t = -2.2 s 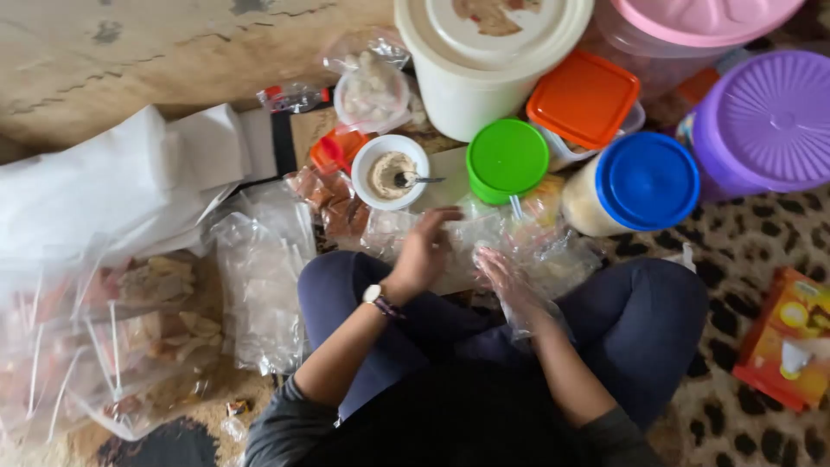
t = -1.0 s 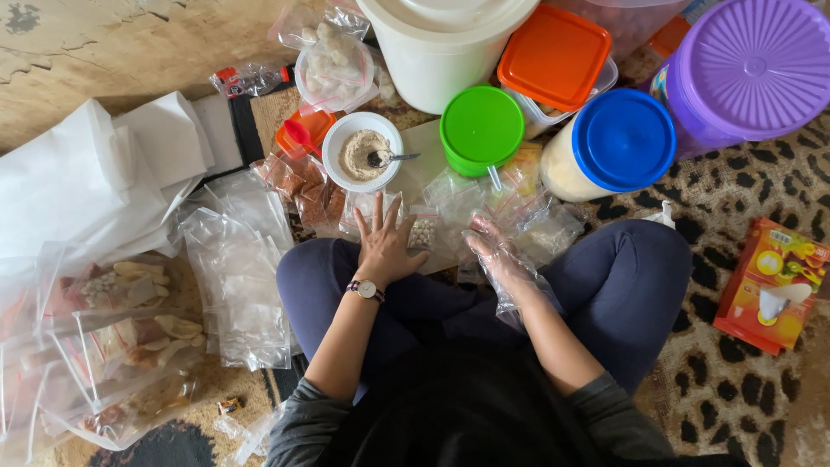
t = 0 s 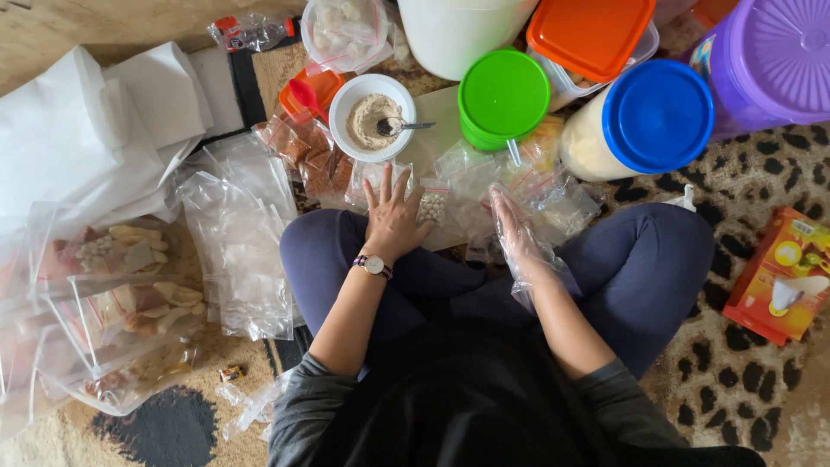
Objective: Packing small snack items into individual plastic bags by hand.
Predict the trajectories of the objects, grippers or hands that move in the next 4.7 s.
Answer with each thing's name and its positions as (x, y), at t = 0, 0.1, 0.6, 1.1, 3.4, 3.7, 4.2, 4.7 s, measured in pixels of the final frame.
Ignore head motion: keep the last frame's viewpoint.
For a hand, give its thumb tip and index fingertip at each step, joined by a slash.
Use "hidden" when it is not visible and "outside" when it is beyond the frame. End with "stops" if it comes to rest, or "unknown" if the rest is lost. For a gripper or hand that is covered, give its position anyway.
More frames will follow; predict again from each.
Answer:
small clear zip bag: hidden hidden hidden hidden hidden (542, 196) (557, 197) (567, 185)
left hand: (430, 227)/(424, 191) (432, 232)/(428, 198) (435, 228)/(424, 190) (432, 222)/(420, 187) (449, 214)/(439, 191) (461, 226)/(446, 183) (508, 226)/(529, 197) (519, 220)/(528, 183)
right hand: (516, 208)/(488, 204) (524, 207)/(497, 194) (478, 220)/(473, 214) (546, 222)/(537, 198) (572, 199)/(567, 173) (551, 220)/(555, 182) (560, 199)/(559, 204) (581, 191)/(579, 194)

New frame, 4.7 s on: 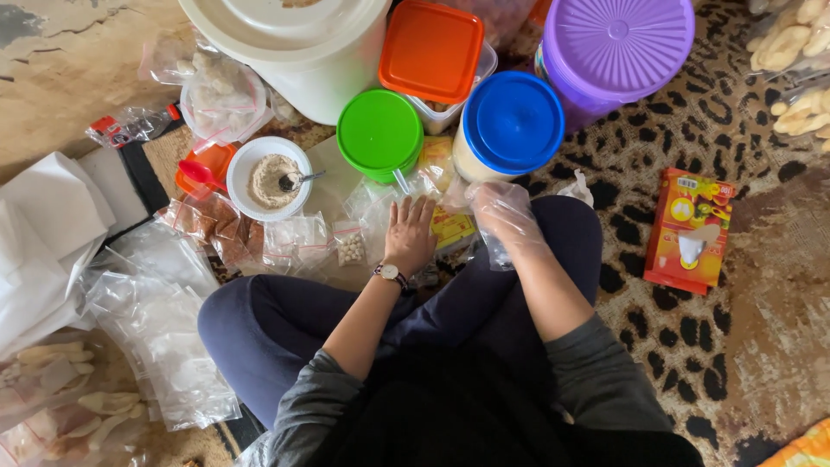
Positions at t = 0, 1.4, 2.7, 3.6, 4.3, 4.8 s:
small clear zip bag: (464, 197) (452, 193) (468, 190) (374, 243) (398, 255) (411, 239)
stack of clear zip bags: hidden (395, 235) (395, 235) (378, 256) (395, 271) (388, 255)
left hand: (435, 239)/(433, 203) (429, 278)/(420, 241) (424, 282)/(419, 258) (376, 247)/(377, 228) (367, 244)/(386, 255) (355, 240)/(363, 240)
right hand: (478, 200)/(478, 203) (467, 200)/(469, 191) (473, 192)/(482, 180) (401, 267)/(397, 230) (408, 248)/(407, 240) (421, 240)/(420, 226)

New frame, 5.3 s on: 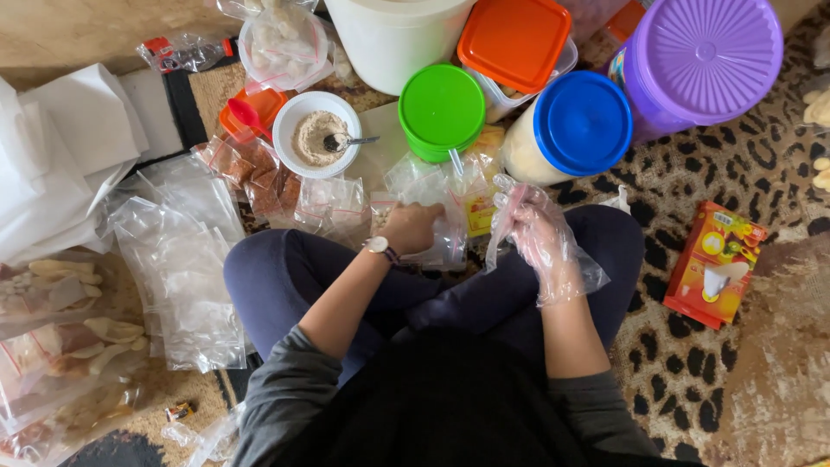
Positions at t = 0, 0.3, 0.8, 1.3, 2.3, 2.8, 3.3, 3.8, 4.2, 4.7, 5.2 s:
small clear zip bag: (504, 223) (492, 210) (491, 214) (452, 246) (444, 252) (435, 247) (433, 250) (434, 247) (432, 248) stops
left hand: (430, 230)/(442, 215) (445, 236)/(448, 235) (427, 262)/(401, 203) (454, 267)/(428, 207) (452, 274)/(431, 216) (447, 270)/(419, 213) (447, 274)/(419, 217) stops
right hand: (514, 210)/(516, 203) (513, 202)/(516, 196) (483, 212)/(488, 210) (439, 244)/(445, 230) (442, 247)/(444, 236) (440, 239)/(436, 228) (441, 243)/(434, 228) (441, 239)/(436, 226) (445, 248)/(438, 228) (443, 247)/(438, 231) (442, 255)/(436, 232)

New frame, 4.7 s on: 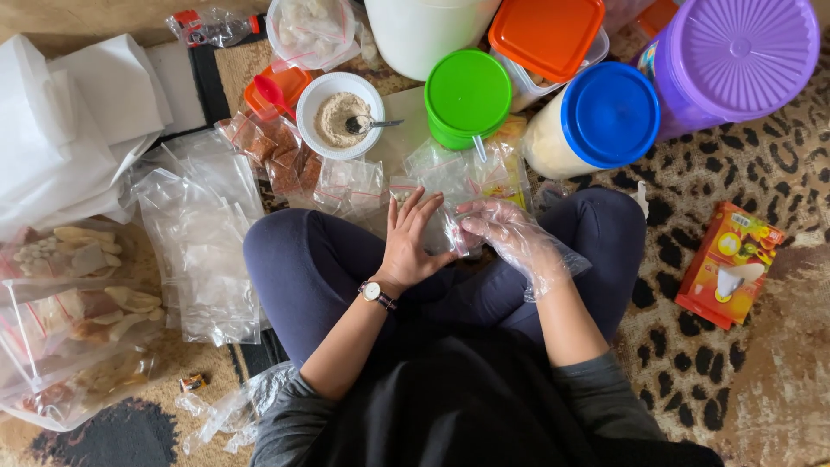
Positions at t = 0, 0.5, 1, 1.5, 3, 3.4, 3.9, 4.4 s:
small clear zip bag: (454, 232) (447, 233) (448, 237) (458, 250) (453, 235) (454, 232) (454, 243) (452, 251)
left hand: (463, 257)/(440, 198) (461, 258)/(440, 199) (462, 262)/(439, 204) (461, 270)/(450, 216) (451, 244)/(442, 222) (433, 242)/(431, 218) (458, 260)/(446, 212) (471, 276)/(451, 230)
right hand: (461, 226)/(456, 211) (459, 234)/(454, 212) (460, 246)/(450, 217) (458, 248)/(456, 228) (447, 238)/(452, 217) (461, 228)/(458, 212) (451, 225)/(459, 214) (449, 233)/(446, 217)

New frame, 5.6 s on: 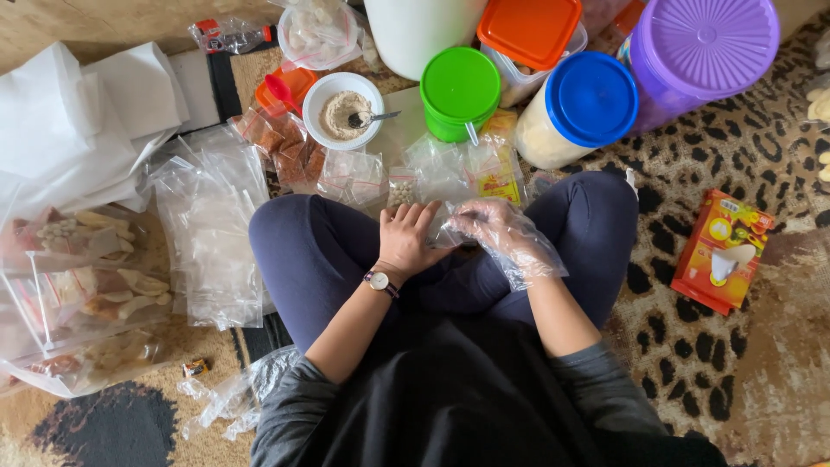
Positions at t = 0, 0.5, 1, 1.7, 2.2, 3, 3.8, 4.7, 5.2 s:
small clear zip bag: (445, 227) (441, 227) (444, 231) (453, 239) (450, 229) (452, 243) (446, 231) (443, 223) (449, 216)
left hand: (455, 245)/(438, 203) (452, 246)/(434, 212) (465, 250)/(440, 218) (472, 266)/(446, 230) (464, 258)/(443, 212) (469, 265)/(452, 229) (461, 261)/(442, 209) (459, 254)/(441, 190) (462, 240)/(453, 204)
right hand: (449, 214)/(454, 210) (447, 239)/(442, 213) (448, 226)/(448, 205) (455, 223)/(454, 215) (471, 208)/(475, 193) (459, 244)/(464, 226) (456, 230)/(461, 222) (452, 231)/(453, 222) (456, 223)/(455, 203)

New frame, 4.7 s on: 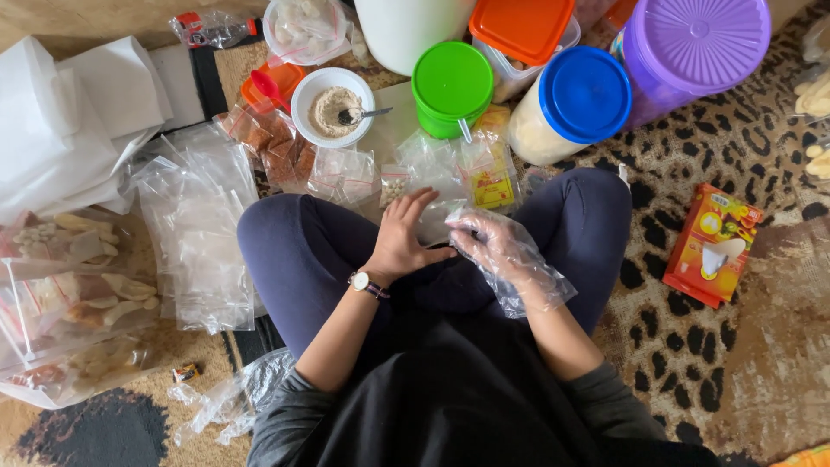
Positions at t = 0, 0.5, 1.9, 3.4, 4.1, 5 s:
small clear zip bag: (438, 224) (444, 216) (451, 205) (324, 144) (256, 122) (346, 162)
left hand: (455, 255)/(435, 190) (458, 240)/(447, 204) (465, 226)/(456, 206) (350, 140)/(324, 116) (273, 126)/(241, 118) (359, 164)/(329, 144)
right hand: (447, 232)/(448, 223) (452, 224)/(450, 204) (458, 212)/(458, 195) (454, 197)/(453, 177) (405, 175)/(419, 155) (499, 139)/(506, 118)

